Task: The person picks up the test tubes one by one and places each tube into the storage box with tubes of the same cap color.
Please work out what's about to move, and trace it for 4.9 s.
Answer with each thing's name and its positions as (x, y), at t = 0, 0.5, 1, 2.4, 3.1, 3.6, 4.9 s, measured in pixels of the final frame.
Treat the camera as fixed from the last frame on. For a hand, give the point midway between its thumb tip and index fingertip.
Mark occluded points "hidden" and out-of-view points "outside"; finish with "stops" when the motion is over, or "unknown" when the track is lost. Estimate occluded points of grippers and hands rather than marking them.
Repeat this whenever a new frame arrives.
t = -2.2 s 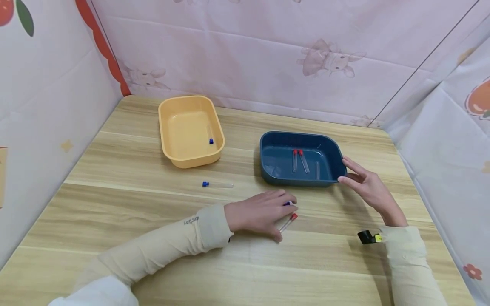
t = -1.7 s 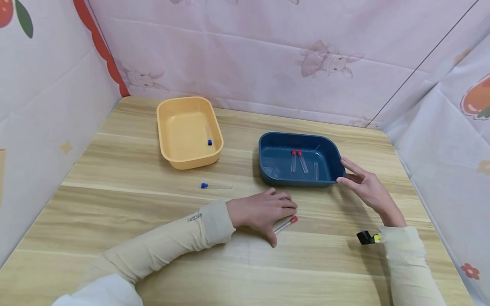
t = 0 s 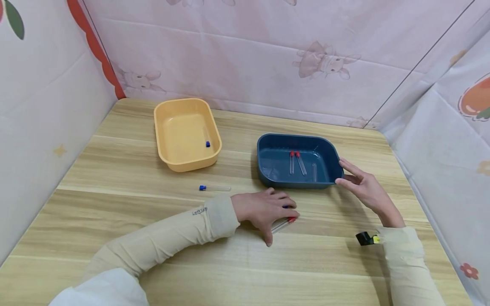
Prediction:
red-capped test tube: (283, 225) (283, 227) (285, 223) (290, 209) (288, 183) (286, 166) (288, 154)
left hand: (283, 230) (281, 232) (283, 228) (290, 213) (288, 186) (286, 169) (288, 156)

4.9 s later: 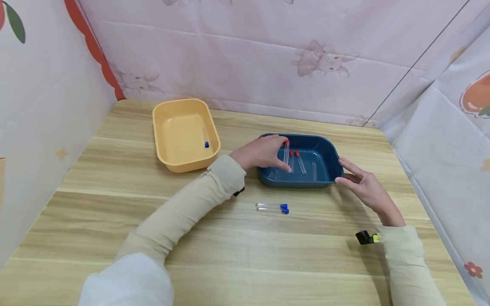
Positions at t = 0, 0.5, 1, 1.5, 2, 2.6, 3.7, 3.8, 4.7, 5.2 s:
left hand: (287, 156) (286, 158) (286, 161) (284, 163) (283, 164) (283, 165) (282, 167) (282, 167) (286, 153) (278, 150)

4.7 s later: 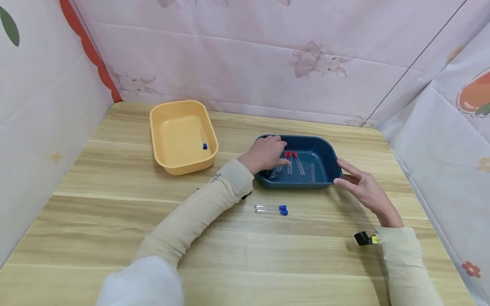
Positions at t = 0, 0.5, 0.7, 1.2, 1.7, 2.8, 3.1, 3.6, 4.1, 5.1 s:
left hand: (284, 155) (276, 153) (272, 153) (256, 154) (234, 149) (172, 145) (160, 141) (153, 137) (153, 143) (157, 156)

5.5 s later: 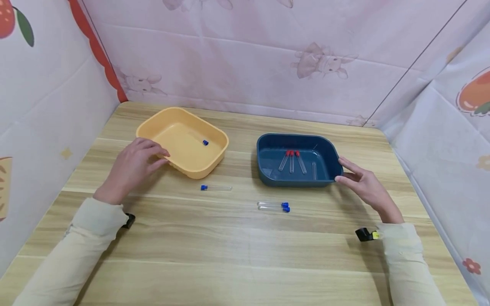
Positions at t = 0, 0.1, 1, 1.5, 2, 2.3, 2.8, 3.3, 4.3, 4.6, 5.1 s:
yellow storage box: (183, 142) (182, 143) (191, 150) (197, 151) (199, 151) stops
left hand: (165, 161) (166, 162) (189, 173) (198, 175) (191, 171) (170, 156) (159, 155) (165, 155) stops

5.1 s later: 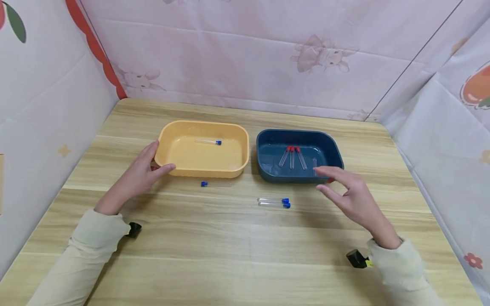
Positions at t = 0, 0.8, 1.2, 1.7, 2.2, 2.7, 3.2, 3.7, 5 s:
blue-capped test tube: (274, 204) (274, 204) (274, 204) (273, 207) (273, 214) (278, 221) (279, 223) (283, 224) (283, 224)
right hand: (312, 180) (283, 205) (279, 208) (277, 211) (277, 213) (279, 215) (278, 212) (279, 213) (276, 222)

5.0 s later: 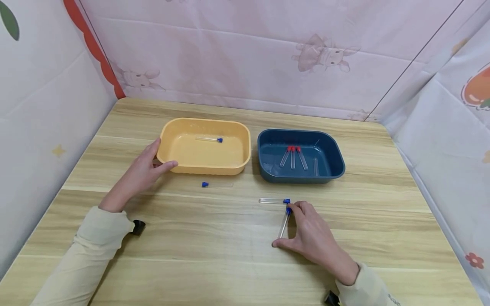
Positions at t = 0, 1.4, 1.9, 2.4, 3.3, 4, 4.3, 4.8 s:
blue-capped test tube: (285, 224) (277, 214) (266, 182) (254, 155) (217, 130) (193, 138) (189, 143) (187, 145)
right hand: (277, 223) (269, 214) (259, 183) (247, 157) (210, 135) (187, 140) (183, 145) (181, 148)

